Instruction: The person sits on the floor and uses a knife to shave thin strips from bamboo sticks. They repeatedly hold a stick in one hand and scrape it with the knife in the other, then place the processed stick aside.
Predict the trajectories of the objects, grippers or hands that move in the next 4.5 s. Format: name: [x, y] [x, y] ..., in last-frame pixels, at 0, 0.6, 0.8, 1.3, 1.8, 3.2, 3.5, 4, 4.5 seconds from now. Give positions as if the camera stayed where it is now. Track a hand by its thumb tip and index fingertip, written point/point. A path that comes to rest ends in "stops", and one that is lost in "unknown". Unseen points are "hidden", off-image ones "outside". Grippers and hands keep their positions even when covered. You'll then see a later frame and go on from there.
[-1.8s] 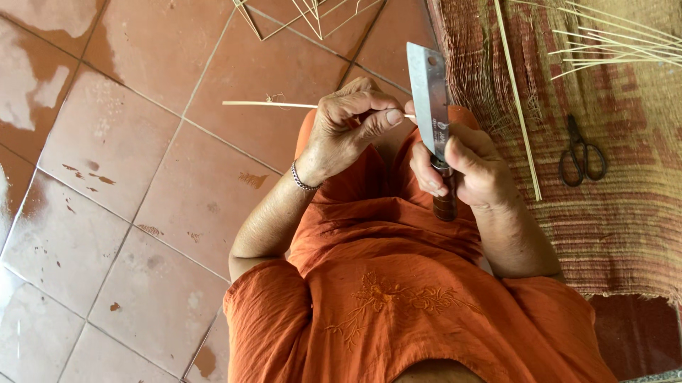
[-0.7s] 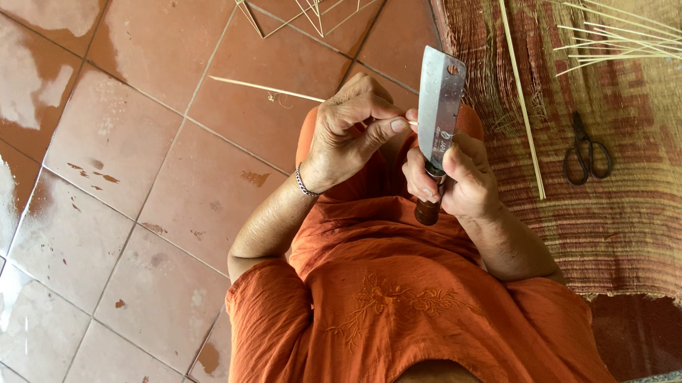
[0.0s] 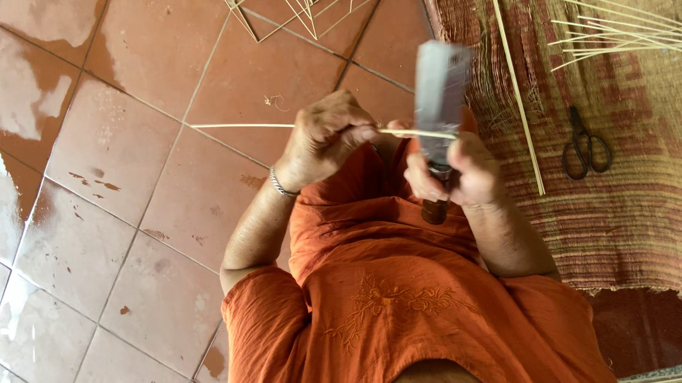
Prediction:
cleaver with wooden handle: [438, 128] [446, 122] [480, 113] [437, 113] [431, 122] [403, 40] [407, 41] [496, 22] outside
thin bamboo stick: [304, 126] [360, 127] [376, 119] [403, 113] [427, 114] [392, 21] [402, 8] [437, 45] [422, 55]
left hand: [376, 133]/[370, 130] [386, 134]/[389, 119] [366, 126]/[368, 122] [377, 125]/[381, 115] [384, 127]/[387, 125] [369, 85]/[351, 56] [369, 81]/[364, 75] [342, 142]/[345, 136] [375, 118]/[379, 115]
right hand: [457, 142]/[400, 124] [470, 136]/[424, 125] [501, 126]/[441, 101] [461, 122]/[417, 108] [452, 122]/[398, 113] [398, 48]/[411, 30] [410, 49]/[427, 44] unknown

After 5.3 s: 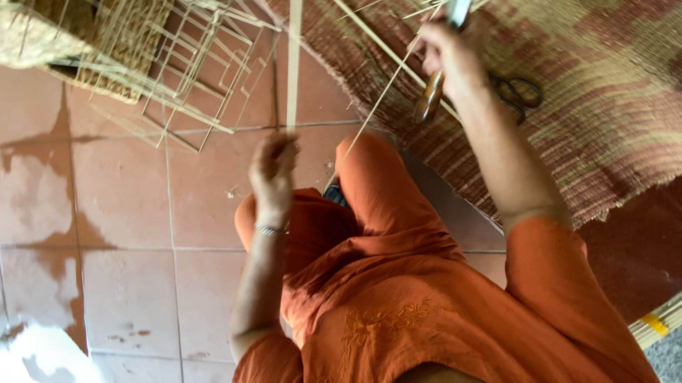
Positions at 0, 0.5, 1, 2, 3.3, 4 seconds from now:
cleaver with wooden handle: [452, 27] [566, 7] [493, 48] [289, 163] [293, 183] [301, 162]
thin bamboo stick: [293, 69] [331, 65] [346, 110] [210, 223] [203, 228] [211, 224]
left hand: [293, 149]/[291, 139] [275, 178]/[277, 168] [263, 198]/[265, 191] [264, 177]/[264, 176] [270, 192]/[276, 185] [271, 183]/[267, 187]
right hand: [426, 29]/[429, 24] outside unknown

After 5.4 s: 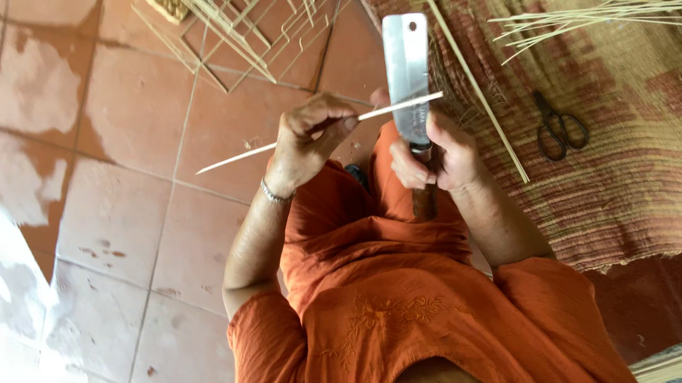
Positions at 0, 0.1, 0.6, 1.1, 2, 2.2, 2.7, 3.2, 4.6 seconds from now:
cleaver with wooden handle: [413, 113] [434, 100] [398, 136] [393, 138] [399, 135] [396, 138] [366, 173] [354, 319] [514, 43]
thin bamboo stick: [320, 130] [317, 124] [320, 136] [319, 141] [330, 140] [331, 141] [345, 176] [311, 227] [381, 202]
left hand: [352, 121]/[356, 116] [352, 119]/[356, 113] [366, 130]/[366, 130] [366, 135]/[366, 134] [354, 139]/[358, 137] [361, 142]/[363, 140] [345, 177]/[341, 176] [345, 249]/[338, 238] [321, 111]/[324, 107]
right hand: [443, 110]/[385, 101] [447, 112]/[394, 104] [421, 131]/[376, 136] [414, 141]/[376, 140] [418, 137]/[368, 135] [415, 140]/[370, 137] [409, 187]/[367, 184] [423, 285]/[363, 276] [527, 35]/[472, 19]

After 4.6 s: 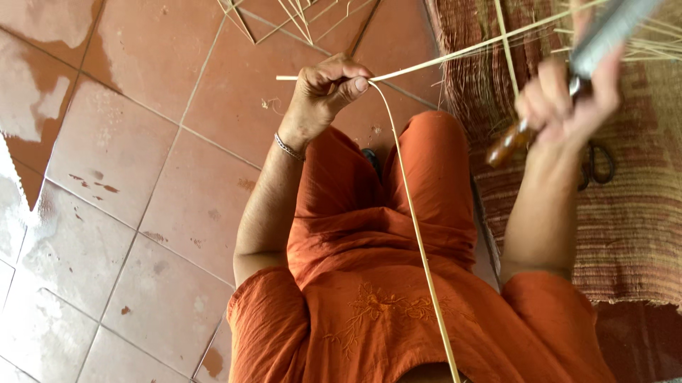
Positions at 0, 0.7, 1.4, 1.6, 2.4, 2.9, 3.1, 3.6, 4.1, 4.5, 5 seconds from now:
cleaver with wooden handle: [591, 53] [471, 51] [482, 37] [500, 22] [434, 42] [436, 42] [438, 44] [464, 40] [616, 76] [678, 95] [501, 62]
thin bamboo stick: [407, 191] [430, 206] [430, 206] [431, 200] [439, 199] [437, 212] [434, 214] [422, 212] [396, 16] [372, 74] [265, 68]
split bamboo sliver: [490, 43] [493, 25] [457, 36] [464, 24] outside outside outside outside outside [639, 37] hidden
left hand: [366, 84]/[370, 81] [401, 78]/[404, 73] [392, 78]/[393, 76] [391, 66]/[390, 66] [407, 75]/[408, 67] [405, 93]/[404, 86] [404, 95]/[405, 90] [377, 69]/[387, 67] [379, 75]/[384, 69] [384, 75]/[381, 71] [369, 62]/[370, 63]
right hand: [608, 47]/[553, 17] [490, 43]/[444, 53] [491, 7]/[458, 27] [502, 12]/[460, 21] [443, 35]/[414, 48] [439, 32]/[420, 48] [440, 33]/[424, 48] [464, 19]/[449, 38] outside/[655, 9] outside [528, 72]/[488, 59]

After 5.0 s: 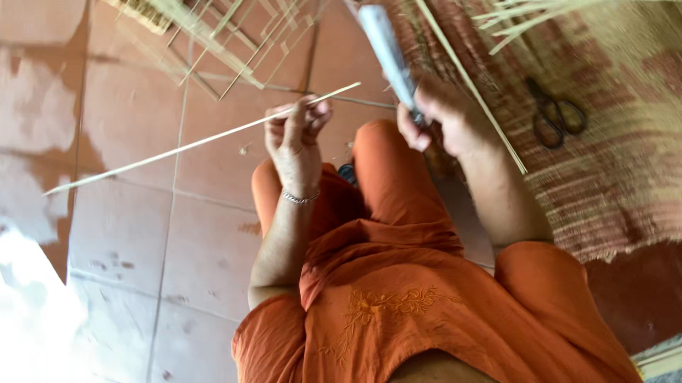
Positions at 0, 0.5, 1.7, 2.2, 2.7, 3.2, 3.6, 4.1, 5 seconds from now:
cleaver with wooden handle: [401, 81] [340, 109] [325, 134] [334, 138] [334, 142] [332, 140] [340, 134] [330, 142] [339, 128]
thin bamboo stick: [202, 141] [252, 138] [238, 177] [238, 173] [236, 170] [237, 166] [247, 182] [252, 184] [241, 169]
left hand: [295, 107]/[296, 107] [304, 135]/[306, 135] [301, 139]/[298, 134] [306, 144]/[307, 137] [308, 147]/[308, 141] [313, 145]/[311, 139] [314, 151]/[309, 143] [317, 148]/[314, 145] [314, 144]/[311, 138]
right hand: [424, 85]/[392, 80] [355, 109]/[324, 100] [345, 140]/[304, 131] [355, 144]/[314, 137] [356, 148]/[319, 141] [354, 145]/[332, 144] [358, 143]/[322, 137] [356, 143]/[322, 141] [358, 132]/[319, 129]

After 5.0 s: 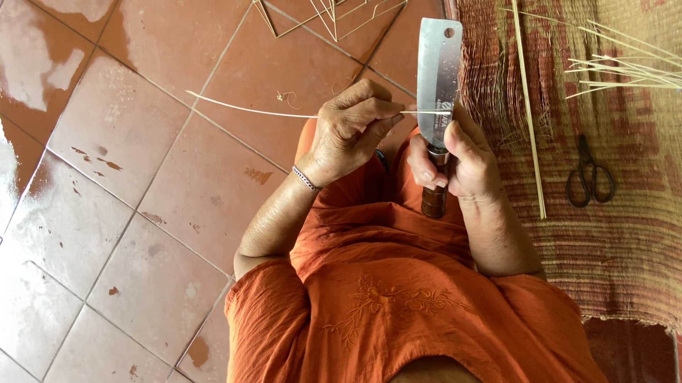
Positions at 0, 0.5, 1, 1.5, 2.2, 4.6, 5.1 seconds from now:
cleaver with wooden handle: [437, 113] [436, 100] [414, 95] [464, 92] [489, 83] [576, 71] hidden
thin bamboo stick: [314, 116] [387, 82] [421, 107] [430, 87] [451, 82] [512, 78] hidden
left hand: [397, 119]/[399, 112] [405, 110]/[403, 95] [411, 116]/[410, 102] [410, 99]/[409, 86] [416, 89]/[418, 81] [436, 127]/[452, 116] [502, 122]/[522, 92]
right hand: [457, 124]/[414, 106] [450, 121]/[426, 108] [440, 121]/[417, 114] [483, 93]/[445, 87] [499, 112]/[476, 103] [558, 74]/[546, 59] unknown

